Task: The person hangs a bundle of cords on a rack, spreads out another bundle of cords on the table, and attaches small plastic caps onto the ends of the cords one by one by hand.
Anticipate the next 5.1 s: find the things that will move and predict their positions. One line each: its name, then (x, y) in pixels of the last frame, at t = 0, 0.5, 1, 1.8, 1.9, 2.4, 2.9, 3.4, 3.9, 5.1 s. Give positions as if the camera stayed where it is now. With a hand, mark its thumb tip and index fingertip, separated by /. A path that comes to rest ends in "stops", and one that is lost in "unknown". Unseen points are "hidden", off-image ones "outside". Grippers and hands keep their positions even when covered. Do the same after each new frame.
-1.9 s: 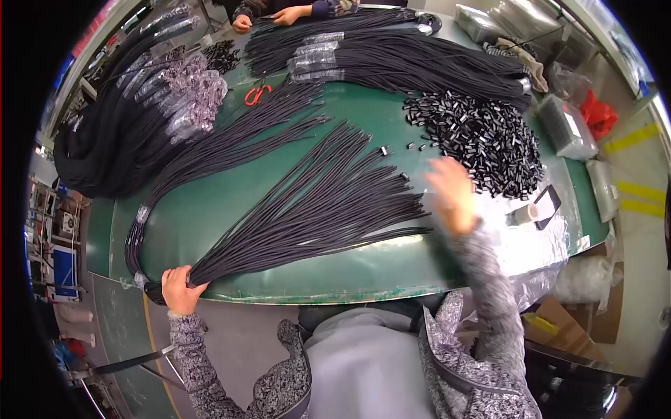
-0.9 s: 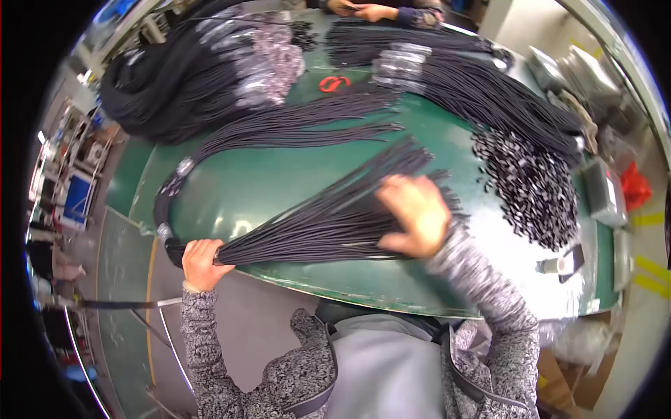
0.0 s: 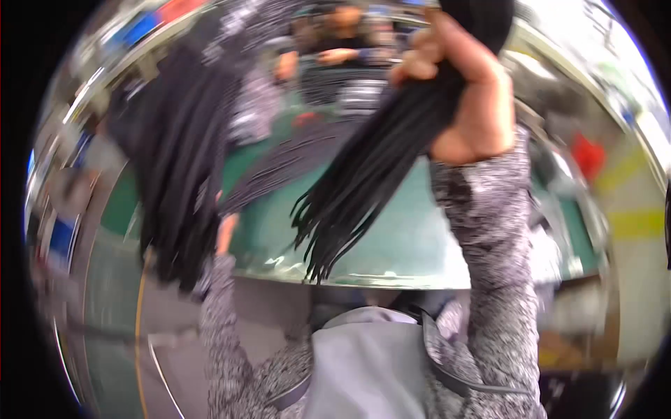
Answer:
black cord bundle with loose ends: (194, 115) hidden (645, 214) (608, 411) (606, 410) (599, 406) hidden hidden hidden hidden
black cord bundle with plastic-wrapped ends: hidden hidden hidden hidden hidden hidden (175, 61) (175, 61) (169, 79) (240, 225)
left hand: (232, 207)/(219, 187) (397, 188)/(421, 186) unknown
right hand: (438, 22)/(420, 22) (597, 395)/(609, 381) unknown

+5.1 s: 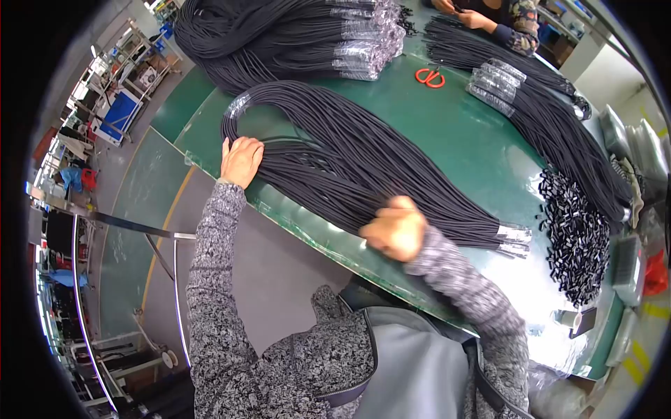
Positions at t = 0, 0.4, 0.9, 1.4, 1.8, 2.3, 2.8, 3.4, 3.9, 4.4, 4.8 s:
black cord bundle with plastic-wrapped ends: (309, 183) (319, 210) (374, 215) (379, 224) (347, 220) (357, 222) (383, 238) (426, 251) (407, 251) (361, 223) (393, 231)
left hand: (260, 150)/(259, 146) (240, 163)/(235, 169) (332, 179)/(348, 142) (358, 196)/(383, 153) (266, 164)/(276, 129) (351, 136)/(348, 106) (410, 210)/(408, 195) (460, 210)/(461, 205) (439, 242)/(441, 240) (454, 254)/(451, 252) (459, 266)/(460, 258)
right hand: (373, 236)/(367, 231) (538, 246)/(545, 232) (505, 256)/(517, 227) (492, 261)/(502, 235) (522, 240)/(523, 238) (486, 260)/(495, 233) (493, 283)/(506, 256) (495, 288)/(516, 264) (499, 288)/(520, 271) (496, 290)/(511, 271) (496, 294)/(503, 271)

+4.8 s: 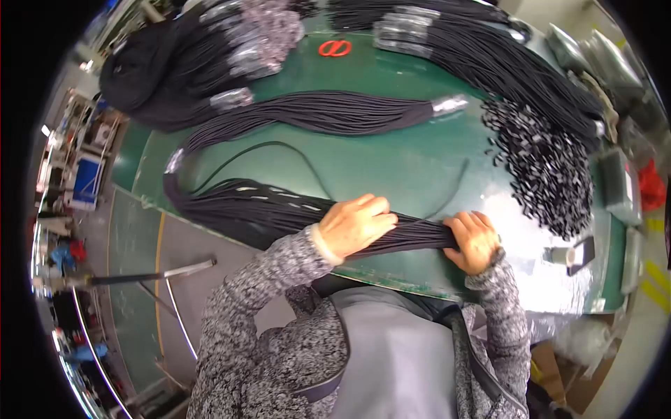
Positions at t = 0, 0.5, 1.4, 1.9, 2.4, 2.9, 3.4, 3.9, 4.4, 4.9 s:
black cord bundle with plastic-wrapped ends: (299, 215) (338, 226) (334, 216) (311, 223) (265, 221) (245, 192) (250, 198) (252, 203) (297, 196) (274, 191)
left hand: (393, 230)/(391, 221) (403, 252)/(428, 229) (411, 234)/(426, 210) (307, 236)/(315, 198) (176, 193)/(186, 182) (158, 201)/(150, 182) (170, 207)/(168, 189) (215, 213)/(216, 204) (204, 204)/(203, 195) (388, 196)/(399, 173)
right hand: (453, 249)/(453, 223) (490, 270)/(494, 265) (527, 288)/(528, 285) (458, 251)/(460, 214) (437, 239)/(440, 228) (471, 191)/(467, 176) (462, 203)/(453, 186) (238, 208)/(227, 190) (453, 212)/(471, 199) (431, 229)/(450, 183)

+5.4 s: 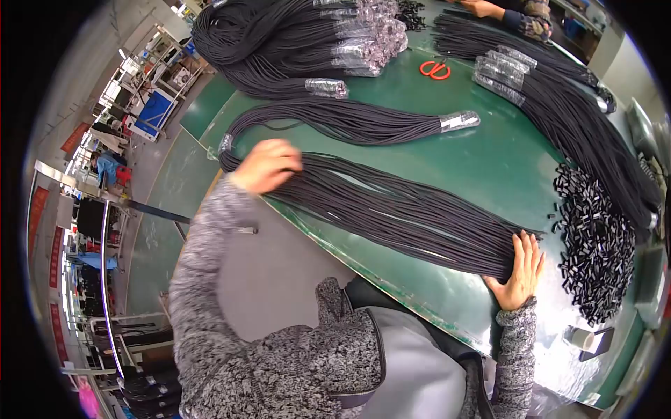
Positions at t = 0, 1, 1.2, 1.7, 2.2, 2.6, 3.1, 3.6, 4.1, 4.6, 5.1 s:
black cord bundle with plastic-wrapped ends: (362, 204) (395, 189) (404, 209) (422, 223) (441, 207) (440, 205) (419, 249) (434, 245) (475, 257) stops
small black plastic cap: hidden hidden hidden hidden hidden hidden hidden hidden hidden (567, 291) (538, 271)
left hand: (292, 178)/(303, 170) (470, 231)/(493, 215) (306, 172)/(309, 137) (388, 237)/(430, 196) (490, 237)/(515, 215) (489, 232)/(512, 210) (442, 250)/(460, 239) (475, 256)/(483, 258) (516, 266)/(520, 260) (514, 258)/(519, 251) (513, 260)/(521, 252)
right hand: (484, 272)/(516, 236) (494, 280)/(530, 239) (489, 282)/(523, 238) (493, 276)/(535, 241) (514, 280)/(559, 259) (512, 281)/(538, 259) (542, 240)/(540, 212) (533, 239)/(530, 218) (561, 264)/(562, 252) (567, 297)/(570, 289) (537, 277)/(540, 270)

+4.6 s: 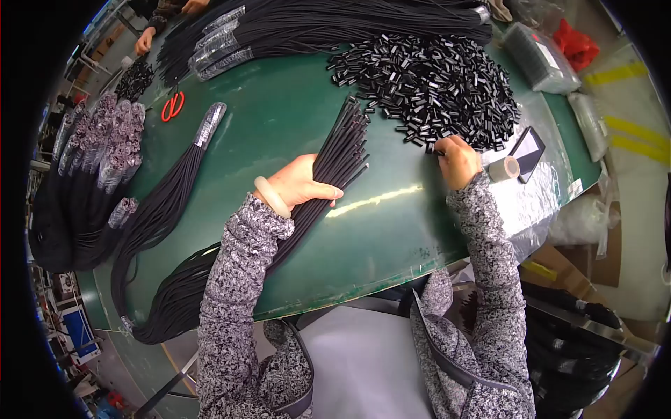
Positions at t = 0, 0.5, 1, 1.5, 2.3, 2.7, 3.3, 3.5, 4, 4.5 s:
small black plastic cap: (438, 152) (380, 173) (358, 195) (320, 245) stops
small black plastic cap: hidden hidden hidden (398, 140) (383, 152) (372, 162) (330, 210) (314, 228) stops
left hand: (336, 194)/(336, 182) (337, 196)/(340, 180) (338, 195)/(340, 181) (333, 187)/(336, 171) (336, 193)/(342, 171) (336, 191)/(340, 171) (332, 182)/(334, 166) (334, 185)/(336, 166) stops
right hand: (444, 156)/(439, 147) (385, 178)/(379, 172) (374, 184)/(371, 183) (413, 147)/(411, 141) (404, 157)/(394, 151) (386, 172)/(378, 164) (350, 203)/(341, 202) (395, 129)/(392, 124) (381, 164)/(375, 152) (386, 157)/(381, 149)

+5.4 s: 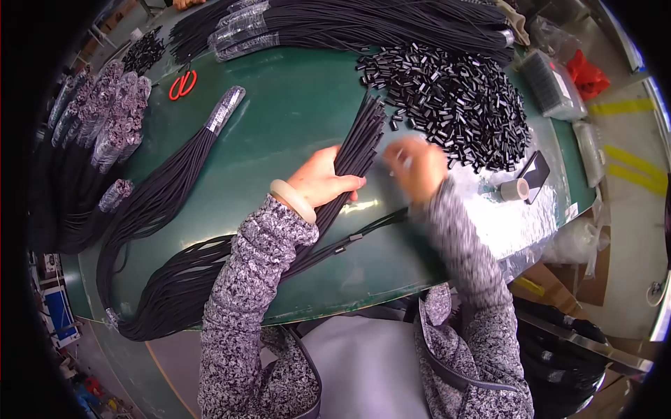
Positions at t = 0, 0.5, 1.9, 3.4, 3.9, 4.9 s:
small black plastic cap: hidden (402, 164) (352, 235) stops
small black plastic cap: hidden hidden hidden (382, 204) (349, 243) (349, 243)
small black plastic cap: hidden hidden hidden hidden (452, 164) (409, 190)
left hand: (357, 186)/(361, 169) (359, 188)/(362, 170) (367, 196)/(375, 176) (365, 196)/(369, 182) (363, 194)/(370, 175) (366, 202)/(370, 184)
right hand: (390, 167)/(389, 162) (404, 171)/(398, 161) (444, 159)/(442, 154) (394, 200)/(391, 196) (458, 168)/(456, 163) (412, 194)/(408, 187)

